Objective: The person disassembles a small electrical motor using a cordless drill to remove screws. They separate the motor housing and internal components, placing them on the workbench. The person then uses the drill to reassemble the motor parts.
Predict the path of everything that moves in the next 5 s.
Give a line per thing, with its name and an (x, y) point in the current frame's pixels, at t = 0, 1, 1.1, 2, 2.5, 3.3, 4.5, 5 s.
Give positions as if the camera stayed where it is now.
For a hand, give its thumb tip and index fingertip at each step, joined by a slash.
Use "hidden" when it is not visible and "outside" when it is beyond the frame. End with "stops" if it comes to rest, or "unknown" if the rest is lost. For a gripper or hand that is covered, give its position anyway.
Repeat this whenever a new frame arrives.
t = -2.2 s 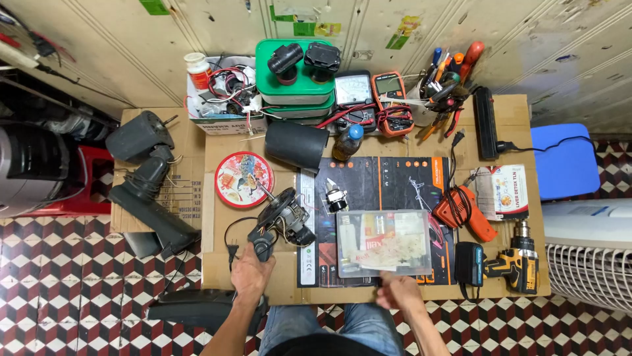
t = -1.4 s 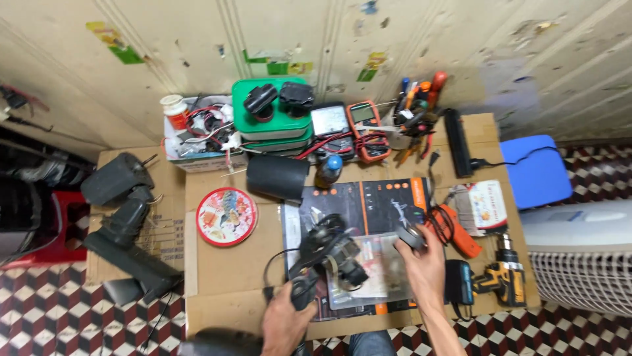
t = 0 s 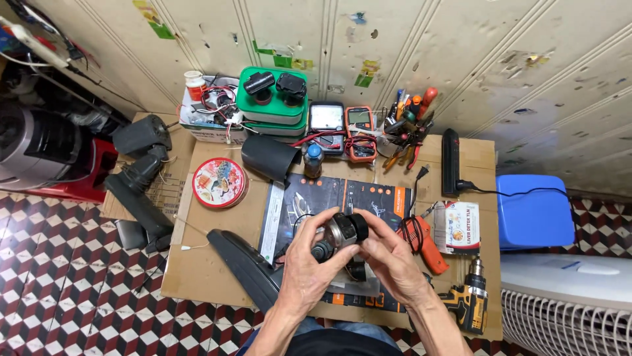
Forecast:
small metal timer switch with black knob: (342, 232) (338, 229) (338, 222) (335, 211) (325, 203) (246, 122) (256, 72) (256, 72)
black rounded plastic mount: (260, 84) (260, 84) (260, 84) (260, 84) (260, 84) (260, 84) (263, 88) (189, 150)
black rectangular plastic mount: (291, 86) (291, 86) (291, 86) (291, 86) (291, 86) (291, 86) (289, 88) (249, 179)
left hand: (356, 251)/(334, 209) (346, 250)/(338, 218) (346, 239)/(335, 214) (349, 225)/(336, 197) (336, 212)/(324, 189) (258, 130)/(231, 112) (273, 97)/(252, 82) (198, 155)/(184, 151)
right hand: (367, 241)/(356, 214) (334, 245)/(342, 214) (324, 233)/(352, 215) (328, 223)/(341, 195) (319, 211)/(332, 186) (297, 110)/(307, 79) (289, 100)/(290, 66) (246, 181)/(247, 160)

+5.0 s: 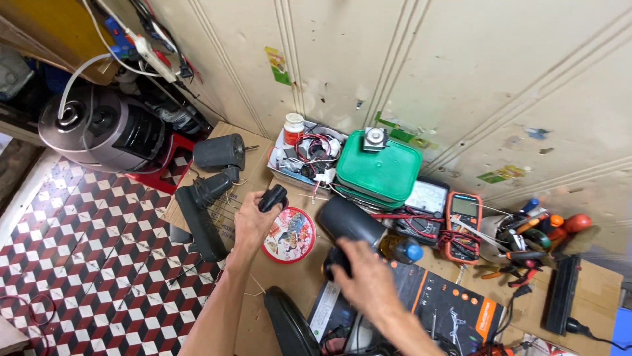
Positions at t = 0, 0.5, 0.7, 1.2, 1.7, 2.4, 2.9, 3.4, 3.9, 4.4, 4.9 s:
black wall fan body with motor: (306, 336) (306, 336) (306, 336) (306, 336) (306, 336) (338, 331) (328, 329) (333, 325) (341, 338) (336, 351) (327, 346)
black rounded plastic mount: (273, 198) (295, 196) (298, 200) stops
black rectangular plastic mount: (337, 262) (325, 261) (321, 261) hidden hidden (336, 267) stops
round black vented motor plate: hidden (426, 345) (426, 345) (426, 345) (426, 345) (425, 339) (429, 343) (420, 329) (431, 340) outside (430, 340)
left hand: (280, 205)/(265, 195) (297, 205)/(288, 187) (299, 210)/(284, 188) (366, 267)/(349, 241) (359, 247)/(332, 216) (362, 346)/(365, 321) outside/(370, 336) outside/(379, 345) outside outside/(382, 339) outside/(392, 323)
right hand: (334, 267)/(339, 238) (328, 273)/(318, 247) (336, 293)/(334, 257) outside outside outside outside outside outside outside outside

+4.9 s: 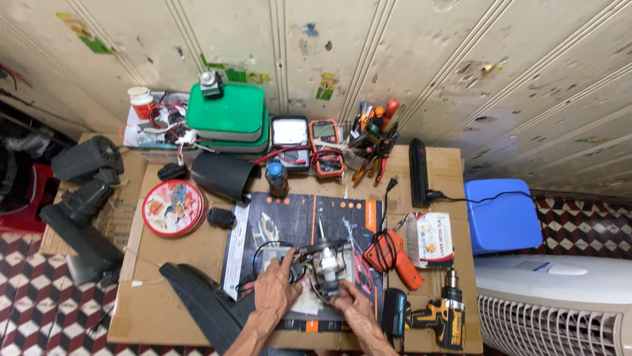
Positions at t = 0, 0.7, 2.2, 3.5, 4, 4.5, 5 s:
black wall fan body with motor: (252, 297) (262, 291) (248, 292) (245, 287) (248, 294) (240, 290) (225, 288)
yellow and black cordless drill: (438, 315) (438, 315) (442, 323) (436, 328) (424, 319) (407, 327) (384, 341)
round black vented motor plate: (323, 246) (295, 217) (301, 232) (321, 276) (326, 282) (320, 276) (315, 278)
left hand: (305, 281)/(291, 246) (280, 281)/(278, 264) (282, 281)/(270, 248) (288, 290)/(280, 262) (301, 297)/(286, 255) (322, 306)/(305, 242) (315, 316)/(302, 246)
right hand: (332, 301)/(336, 283) (354, 280)/(357, 260) (429, 308)/(425, 314) (410, 339)/(416, 318) (404, 341)/(402, 320) (388, 347)/(394, 321) outside/(376, 337)

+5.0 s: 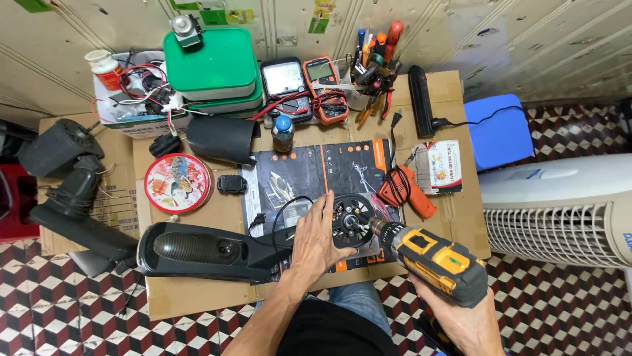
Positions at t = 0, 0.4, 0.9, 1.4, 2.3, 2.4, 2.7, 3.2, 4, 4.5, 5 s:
yellow and black cordless drill: (436, 263) (431, 256) (434, 254) (433, 255) (403, 224) (402, 227) (402, 226) (397, 229) (449, 282) (426, 281) (422, 277)
left hand: (353, 256)/(328, 192) (353, 256)/(329, 193) (353, 255)/(331, 193) (352, 254)/(331, 192) (350, 252)/(329, 193) (351, 249)/(330, 191) (345, 225)/(345, 200) (346, 216)/(349, 205) (346, 212)/(348, 205) stops
right hand: (413, 282)/(424, 261) (406, 275)/(412, 258) (408, 273)/(418, 256) (406, 272)/(417, 254) (389, 251)/(403, 237) (389, 252)/(400, 231) (389, 252)/(406, 243) (382, 252)/(399, 231) (416, 303)/(434, 268) (400, 296)/(416, 277) (397, 294)/(406, 281)

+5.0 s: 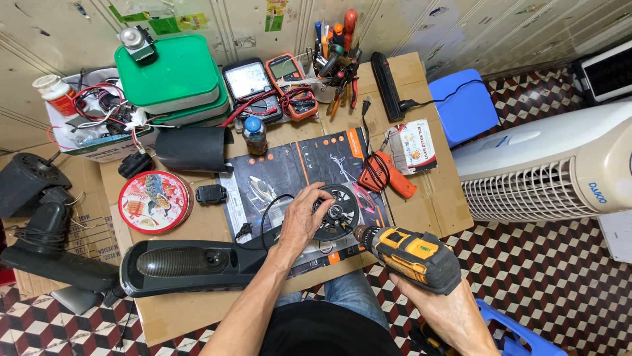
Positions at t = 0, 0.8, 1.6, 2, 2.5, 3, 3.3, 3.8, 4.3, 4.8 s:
yellow and black cordless drill: (413, 257) (412, 258) (412, 257) (396, 253) (395, 250) (398, 252) (399, 254) (404, 253) (413, 252) (482, 253)
left hand: (332, 203)/(327, 197) (331, 203)/(326, 197) (331, 203)/(326, 198) (333, 204)/(327, 198) (333, 205)/(329, 199) (332, 203)/(327, 198) (333, 204)/(327, 197) (331, 202)/(328, 193) (337, 246)/(326, 185) (343, 245)/(332, 187)
right hand: (392, 278)/(399, 264) (391, 279)/(404, 261) (391, 279)/(403, 257) (385, 278)/(391, 258) (381, 274)/(387, 257) (382, 276)/(388, 255) (382, 278)/(387, 258) (384, 277)/(386, 259) (391, 276)/(396, 253) (472, 242)/(474, 231)

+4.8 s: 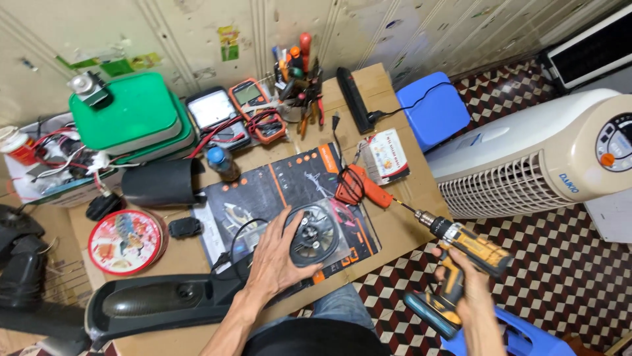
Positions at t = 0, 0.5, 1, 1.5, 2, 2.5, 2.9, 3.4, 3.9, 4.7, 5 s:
black wall fan body with motor: (219, 287) (231, 279) (227, 288) (244, 277) (252, 278) (244, 278) (233, 276) (233, 283) (253, 303) (254, 304) (262, 294)
yellow and black cordless drill: (460, 262) (423, 234) (413, 228) stops
round black vented motor plate: (312, 234) (310, 235) (316, 237) (180, 237) (123, 244) (136, 240) stops
left hand: (317, 269)/(300, 211) (323, 266)/(293, 208) (327, 271)/(297, 211) (192, 273)/(122, 218) (134, 278)/(85, 225) (131, 265)/(98, 229) (241, 275)/(219, 238) (280, 268)/(252, 238) (277, 274)/(260, 251) (271, 272)/(256, 253) (262, 269)/(269, 264)
right hand: (450, 251)/(453, 239) (425, 221)/(412, 219) (324, 262)/(324, 214) (313, 254)/(313, 211) (327, 252)/(323, 209) (321, 255)/(318, 213) (308, 256)/(309, 210) (310, 256)/(309, 209) (290, 240)/(299, 217) (284, 240)/(297, 211) (263, 208)/(279, 210)

